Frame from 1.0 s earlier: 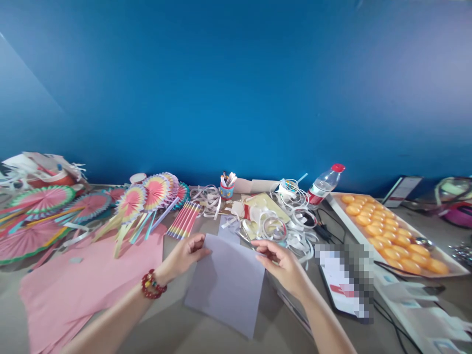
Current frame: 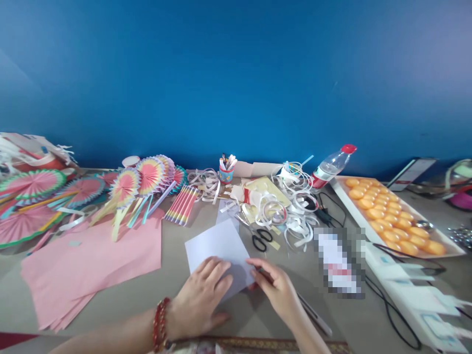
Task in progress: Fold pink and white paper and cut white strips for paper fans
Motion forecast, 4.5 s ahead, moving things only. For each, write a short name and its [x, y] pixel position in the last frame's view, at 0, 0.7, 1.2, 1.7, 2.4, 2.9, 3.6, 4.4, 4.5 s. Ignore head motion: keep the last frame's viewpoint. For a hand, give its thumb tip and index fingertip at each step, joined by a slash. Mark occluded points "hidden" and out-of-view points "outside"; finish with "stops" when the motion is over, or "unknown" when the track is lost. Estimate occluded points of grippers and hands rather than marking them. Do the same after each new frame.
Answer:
left hand: [229, 314]/[232, 280] [205, 286]/[206, 292] [194, 282]/[196, 284] [191, 285]/[193, 291] [194, 281]/[194, 284] [193, 277]/[191, 285] [192, 285]/[194, 287] [188, 290]/[191, 293] [187, 290]/[191, 293]
right hand: [251, 270]/[245, 263] [251, 290]/[244, 294] [248, 286]/[244, 291] [248, 293]/[243, 296] [245, 280]/[243, 287] [245, 276]/[245, 285] [246, 281]/[245, 288] [246, 294]/[247, 296] [244, 295]/[245, 297]

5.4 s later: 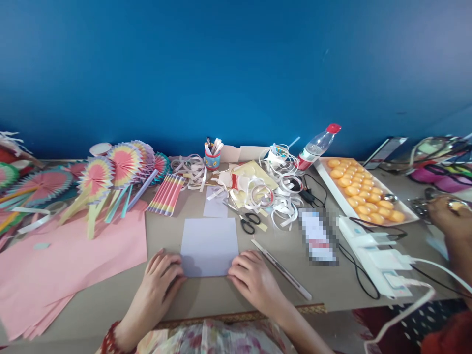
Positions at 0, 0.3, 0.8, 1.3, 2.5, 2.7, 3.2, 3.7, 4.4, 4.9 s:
left hand: [180, 274]/[182, 277] [179, 275]/[181, 279] [179, 273]/[180, 278] [179, 269]/[179, 275] [207, 323]/[214, 286] [210, 339]/[214, 281] [211, 344]/[213, 283] [211, 342]/[213, 283] [212, 336]/[214, 283] [211, 330]/[212, 281]
right hand: [231, 275]/[231, 278] [231, 269]/[232, 276] [234, 270]/[234, 277] [235, 268]/[237, 274] [234, 264]/[240, 271] stops

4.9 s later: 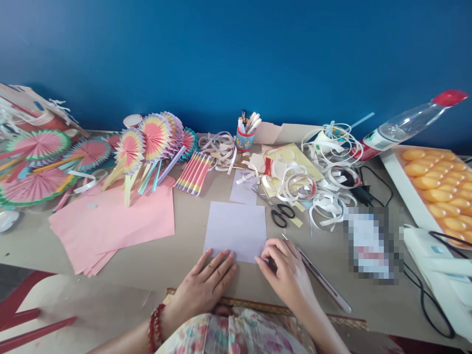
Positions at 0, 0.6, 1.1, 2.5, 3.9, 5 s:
left hand: [231, 311]/[235, 267] [240, 313]/[240, 260] [239, 318]/[238, 261] [195, 270]/[190, 239] [220, 258]/[220, 251] [212, 245]/[207, 249]
right hand: [261, 256]/[267, 263] [263, 266]/[254, 257] [271, 278]/[256, 259] [249, 258]/[243, 258] [258, 264]/[254, 267] [251, 250]/[257, 253]

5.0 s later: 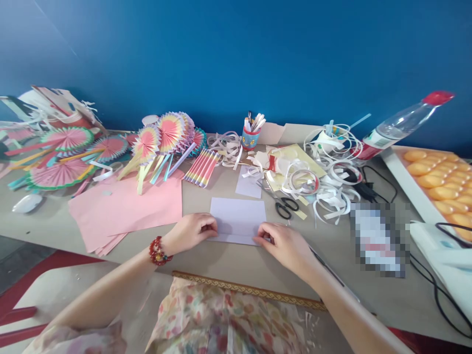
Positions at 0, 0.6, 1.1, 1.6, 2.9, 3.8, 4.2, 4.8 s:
pale lavender paper sheet: [237, 220] [238, 221] [237, 221] [237, 221] [238, 219] [238, 221] [238, 221] [225, 222]
left hand: [218, 231]/[213, 234] [217, 234]/[213, 238] [216, 234]/[214, 238] [212, 233]/[225, 238] [209, 239]/[231, 241] [199, 254]/[213, 244] [195, 260]/[211, 244] [229, 251]/[235, 247]
right hand: [256, 238]/[262, 241] [257, 238]/[263, 242] [257, 238]/[264, 241] [261, 238]/[265, 243] [259, 245]/[241, 240] [283, 257]/[266, 246] [271, 250]/[264, 245] [246, 264]/[240, 263]

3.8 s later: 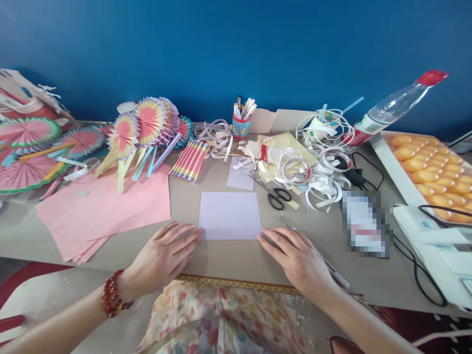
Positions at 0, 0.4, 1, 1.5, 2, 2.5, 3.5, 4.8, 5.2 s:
pale lavender paper sheet: [229, 215] [230, 216] [215, 219] [227, 217] [237, 218] stops
left hand: [190, 253]/[204, 241] [186, 259]/[202, 241] [220, 250]/[227, 244] [213, 230]/[224, 214] [210, 238]/[212, 239] [214, 228]/[212, 233] [215, 224]/[209, 226] stops
right hand: [277, 249]/[259, 239] [264, 243]/[257, 239] [239, 261]/[233, 260] [247, 252]/[236, 241] [263, 244]/[256, 247] [261, 233]/[258, 237] [259, 229]/[261, 233] [261, 231]/[264, 236] [262, 232]/[266, 237]

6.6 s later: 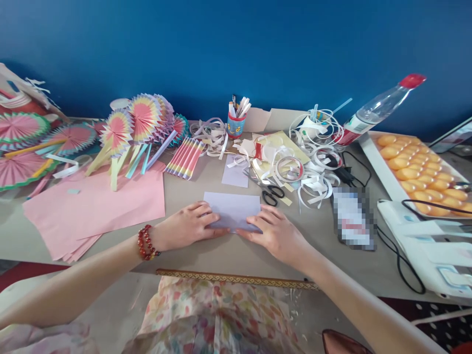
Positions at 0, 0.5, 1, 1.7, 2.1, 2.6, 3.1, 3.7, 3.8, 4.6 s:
left hand: [207, 227]/[229, 230] [192, 238]/[209, 235] [230, 289]/[241, 231] [199, 268]/[206, 227] [194, 255]/[199, 224] [222, 238]/[231, 234] [217, 227]/[229, 217] [211, 230]/[211, 232] [210, 227]/[208, 230] [205, 219]/[202, 223]
right hand: [253, 230]/[236, 231] [255, 234]/[240, 229] [250, 239]/[241, 232] [279, 242]/[262, 234] [243, 234]/[241, 232] [224, 255]/[224, 243] [247, 232]/[239, 232] [251, 235]/[246, 237] [250, 232]/[245, 235] [244, 224]/[247, 226]

